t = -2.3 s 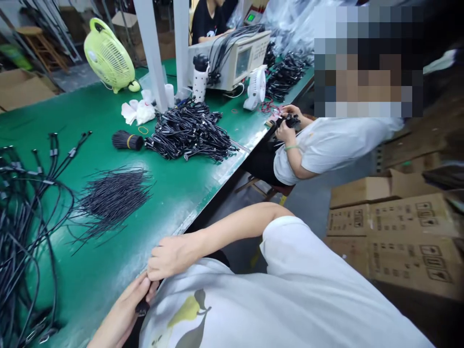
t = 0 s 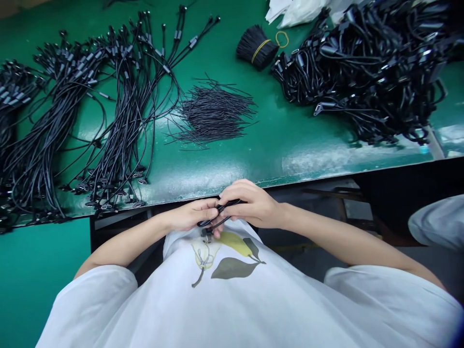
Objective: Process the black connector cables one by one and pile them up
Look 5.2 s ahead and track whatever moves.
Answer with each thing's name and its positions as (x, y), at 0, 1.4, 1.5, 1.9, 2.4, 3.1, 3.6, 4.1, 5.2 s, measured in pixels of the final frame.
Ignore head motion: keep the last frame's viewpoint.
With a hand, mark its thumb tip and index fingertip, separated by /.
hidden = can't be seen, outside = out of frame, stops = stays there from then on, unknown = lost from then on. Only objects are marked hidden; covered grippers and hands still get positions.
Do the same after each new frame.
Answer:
black connector cable: (214, 218) (210, 196) (208, 193) (208, 173) (219, 164) (208, 196) (211, 176) (222, 163) (220, 170)
left hand: (222, 214)/(224, 219) (211, 196)/(204, 207) (210, 191)/(205, 205) (204, 179)/(207, 187) (216, 169)/(220, 162) (218, 196)/(205, 198) (212, 169)/(217, 169) (219, 179)/(223, 181) (221, 176)/(226, 176)
right hand: (230, 214)/(221, 212) (216, 198)/(216, 197) (215, 194)/(215, 192) (247, 115)/(244, 117) (220, 177)/(216, 179) (206, 199)/(211, 191) (214, 174)/(216, 175) (224, 166)/(224, 175) (224, 185)/(227, 196)

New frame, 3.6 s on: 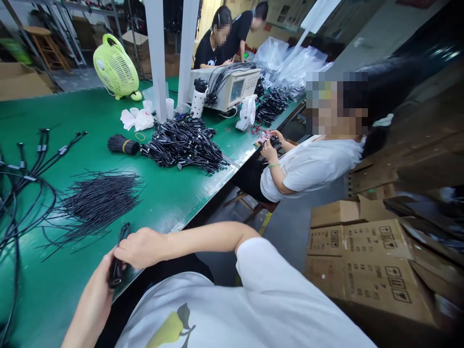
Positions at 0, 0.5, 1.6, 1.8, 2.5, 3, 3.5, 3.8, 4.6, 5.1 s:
black connector cable: (117, 261) (115, 244) (115, 253) (106, 247) (217, 133) hidden hidden hidden hidden hidden
black connector cable: hidden hidden hidden hidden hidden hidden hidden outside (96, 276) (56, 258)
left hand: (115, 253)/(123, 249) (116, 263)/(124, 261) (114, 261)/(125, 254) (113, 256)/(120, 252) (112, 291)/(115, 276) outside outside outside (79, 275)/(90, 277) outside/(17, 299)
right hand: (119, 257)/(124, 255) (119, 246)/(126, 253) (122, 267)/(135, 274) (131, 265)/(127, 264) (217, 145)/(221, 139) (192, 169)/(187, 163) (100, 217)/(95, 220) outside (116, 273)/(129, 267) (153, 203)/(150, 204)

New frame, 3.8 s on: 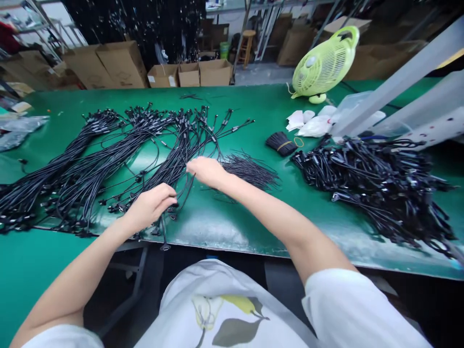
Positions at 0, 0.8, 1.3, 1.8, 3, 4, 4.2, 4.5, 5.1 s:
black connector cable: (186, 191) (251, 234) (237, 202) (226, 196) (240, 248) (245, 287) (238, 267) (233, 254) (220, 217)
left hand: (172, 197)/(173, 197) (253, 227)/(247, 231) (211, 213)/(219, 209) (192, 209)/(202, 196) (248, 260)/(239, 265) (242, 293)/(231, 292) (234, 271)/(228, 275) (234, 254)/(225, 260) (219, 223)/(221, 227)
right hand: (193, 165)/(190, 164) (263, 246)/(267, 250) (313, 217)/(300, 214) (310, 228)/(299, 219) (248, 227)/(237, 233) (243, 289)/(254, 309) (236, 270)/(241, 279) (235, 259)/(239, 256) (257, 183)/(253, 183)

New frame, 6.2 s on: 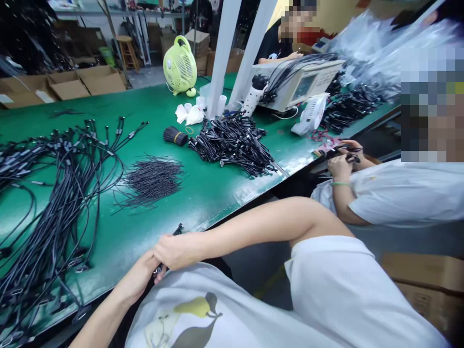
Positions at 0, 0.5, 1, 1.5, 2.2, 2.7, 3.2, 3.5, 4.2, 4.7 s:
black connector cable: (161, 265) (155, 236) (158, 252) (177, 222) (188, 230) hidden hidden hidden hidden hidden
black connector cable: hidden hidden hidden hidden hidden hidden hidden hidden (76, 236) (73, 174)
left hand: (171, 254)/(170, 263) (155, 237)/(159, 234) (159, 238)/(163, 245) (172, 236)/(176, 223) (183, 237)/(192, 241) unknown
right hand: (163, 263)/(171, 254) (160, 229)/(162, 235) (165, 240)/(168, 243) (172, 227)/(179, 233) (188, 203)/(184, 209) (244, 150)/(251, 138) (243, 161)/(240, 157) (187, 181)/(183, 183) (73, 204)/(67, 204) (166, 166)/(174, 169)

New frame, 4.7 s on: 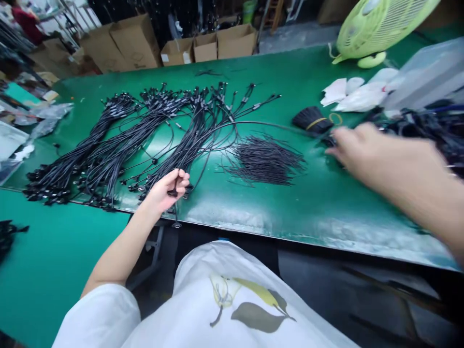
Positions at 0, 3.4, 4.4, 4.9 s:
black connector cable: (232, 124) (267, 227) (263, 256) (258, 232)
left hand: (182, 168)/(181, 176) (268, 230)/(260, 235) (270, 265)/(257, 266) (257, 233)/(249, 239)
right hand: (328, 152)/(326, 159) (289, 218)/(267, 215) (264, 261)/(270, 261) (266, 226)/(263, 224)

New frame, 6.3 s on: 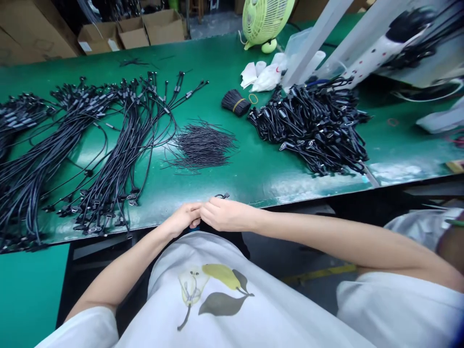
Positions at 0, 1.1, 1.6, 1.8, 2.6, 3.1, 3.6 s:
black connector cable: (216, 198) (206, 187) (203, 196) (198, 204) (203, 180) hidden hidden
left hand: (209, 213)/(201, 217) (204, 198)/(209, 196) (204, 204)/(206, 221) (198, 198)/(202, 197) (210, 185)/(207, 176) (185, 200)/(186, 196) (112, 167)/(109, 163)
right hand: (206, 218)/(210, 215) (208, 183)/(207, 190) (207, 197)/(208, 204) (203, 199)/(204, 206) (211, 194)/(209, 178) (345, 126)/(362, 118) (253, 157)/(243, 150)

